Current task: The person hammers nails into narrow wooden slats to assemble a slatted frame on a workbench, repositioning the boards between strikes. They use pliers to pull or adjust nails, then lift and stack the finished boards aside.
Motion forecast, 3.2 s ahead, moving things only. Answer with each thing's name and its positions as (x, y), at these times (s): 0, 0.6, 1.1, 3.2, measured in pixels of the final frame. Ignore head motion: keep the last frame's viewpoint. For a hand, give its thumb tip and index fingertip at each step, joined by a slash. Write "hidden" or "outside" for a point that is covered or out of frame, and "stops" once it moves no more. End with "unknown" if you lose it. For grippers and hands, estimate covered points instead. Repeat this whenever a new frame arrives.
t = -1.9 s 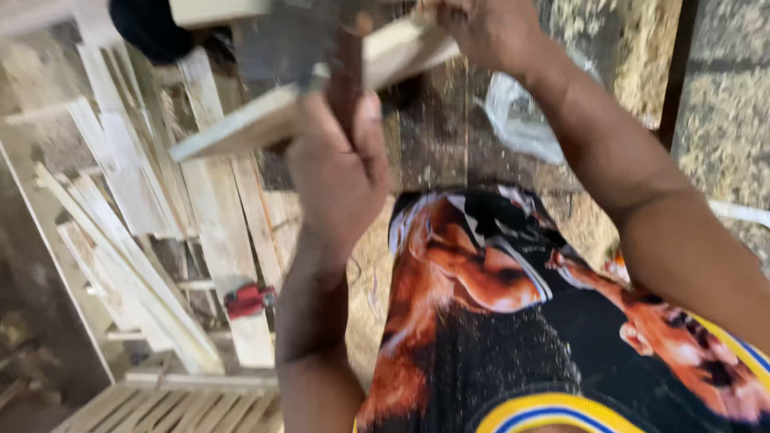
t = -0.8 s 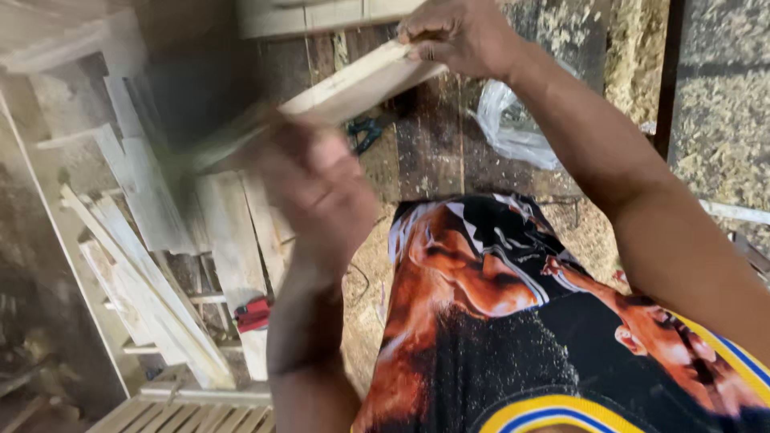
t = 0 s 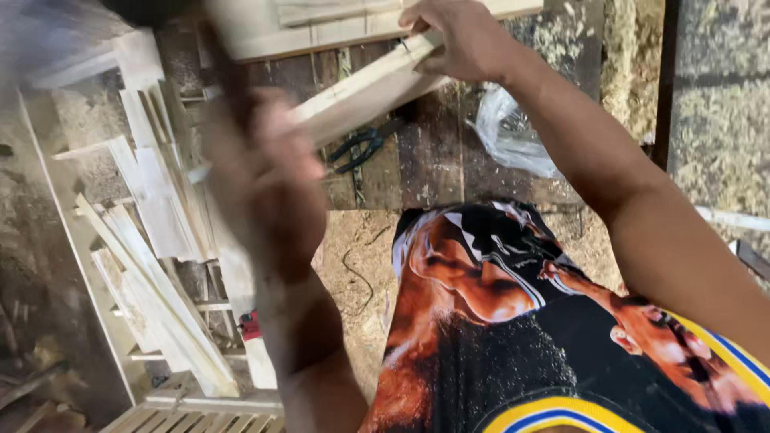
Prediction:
claw hammer with dark handle: (223, 58) (376, 61) (352, 59) (440, 164)
long pale wooden board: (343, 106) (317, 120) (363, 92) (336, 112)
left hand: (296, 138)/(293, 133) (381, 128)/(358, 122) (366, 116)/(343, 119) (383, 194)/(389, 171)
right hand: (418, 73)/(406, 23) (419, 71)/(411, 22) (424, 70)/(416, 27) (436, 62)/(452, 43)

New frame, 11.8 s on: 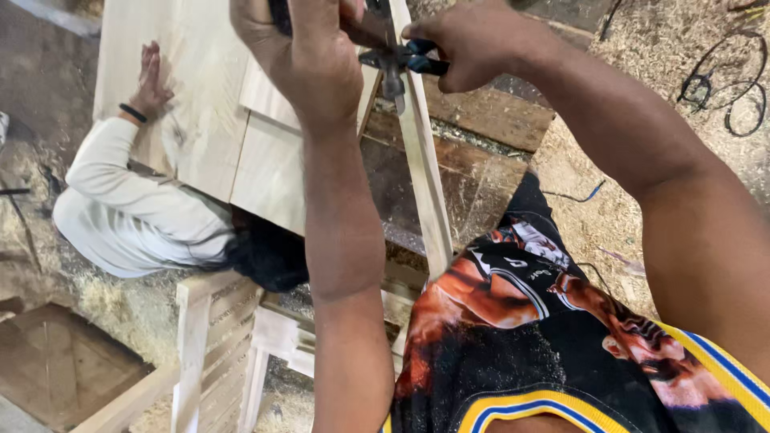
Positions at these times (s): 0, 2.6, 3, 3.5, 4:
claw hammer with dark handle: (373, 38) (375, 214) (322, 208) (329, 211) (329, 211)
long pale wooden board: (420, 144) hidden hidden (425, 129) (427, 85)
dark-handled pliers: (409, 58) (512, 49) stops
left hand: outside (406, 246)/(400, 251) (372, 225)/(370, 238) (448, 250)/(423, 249) (389, 196)/(379, 189)

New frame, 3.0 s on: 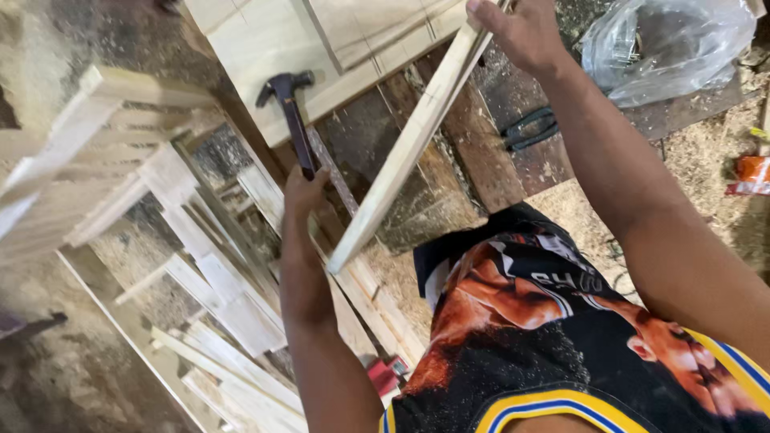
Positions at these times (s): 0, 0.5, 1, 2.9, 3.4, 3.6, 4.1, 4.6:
claw hammer with dark handle: (292, 115) (297, 131) stops
long pale wooden board: hidden (428, 126) (458, 98) hidden hidden hidden (458, 104) (458, 100)
wide pale wooden panel: (367, 24) (367, 24) (367, 24) (321, 53) (437, 37) (460, 41) (439, 30) outside
left hand: (325, 164)/(315, 172) (368, 239)/(350, 221) (355, 164)/(352, 147) (342, 74)/(289, 76) (399, 33)/(306, 56) (415, 34)/(349, 18) outside/(257, 30) outside

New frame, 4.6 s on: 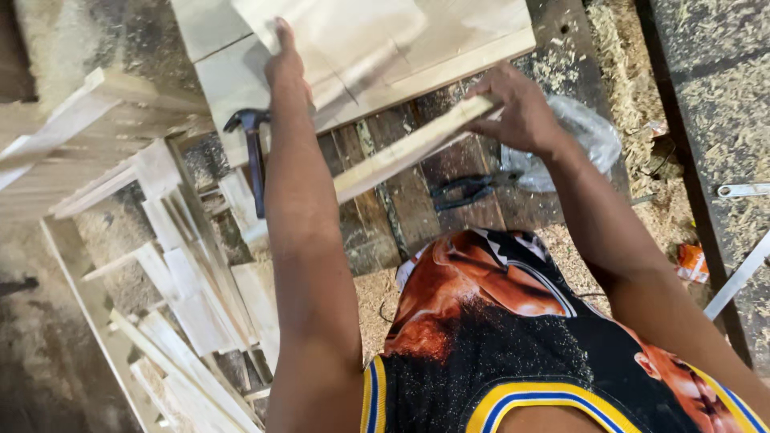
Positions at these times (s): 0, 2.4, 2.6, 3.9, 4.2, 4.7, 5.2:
wide pale wooden panel: (337, 36) hidden hidden hidden (358, 116) stops
left hand: (277, 2)/(288, 54) (255, 229)/(263, 215) (257, 230)/(265, 216) (260, 232)/(265, 217) (269, 229)/(273, 213) (275, 228)/(283, 212) (276, 229)/(284, 212)
right hand: (465, 127)/(472, 100) (481, 103)/(484, 91) (482, 105)/(487, 88) (477, 109)/(479, 78) (478, 107)/(485, 80) stops

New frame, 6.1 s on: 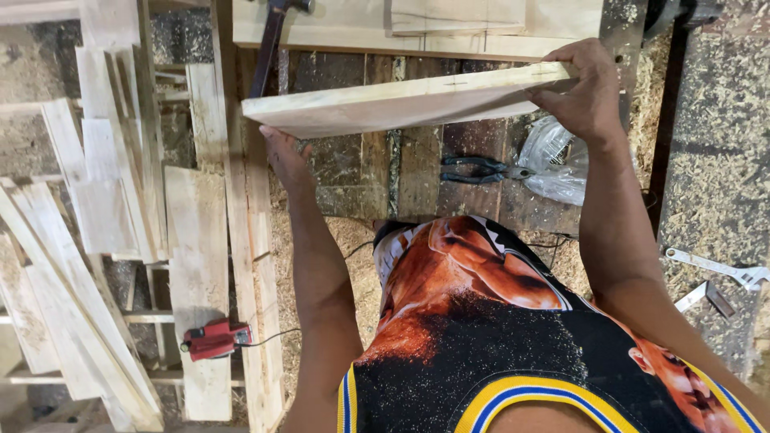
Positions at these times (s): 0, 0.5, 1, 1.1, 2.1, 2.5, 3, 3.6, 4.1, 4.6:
long pale wooden board: (407, 102) (404, 103) (405, 104) (404, 102) (415, 101) (415, 101) (414, 101) (435, 98) (427, 98) (417, 101)
left hand: (261, 130)/(270, 122) (260, 134)/(268, 125) (260, 133)/(269, 123) (259, 134)/(268, 124) (238, 108)/(266, 93) (240, 107)/(266, 94) (239, 107)/(267, 94) (262, 107)/(288, 97) (276, 101)/(291, 100) (281, 105)/(274, 99)
right hand: (528, 90)/(547, 65) (527, 90)/(544, 62) (526, 92)/(543, 63) (527, 92)/(543, 63) (528, 93)/(548, 65) (528, 90)/(547, 65) (526, 89)/(548, 62) (385, 125)/(381, 72) (377, 119)/(389, 77) (376, 119)/(390, 75)

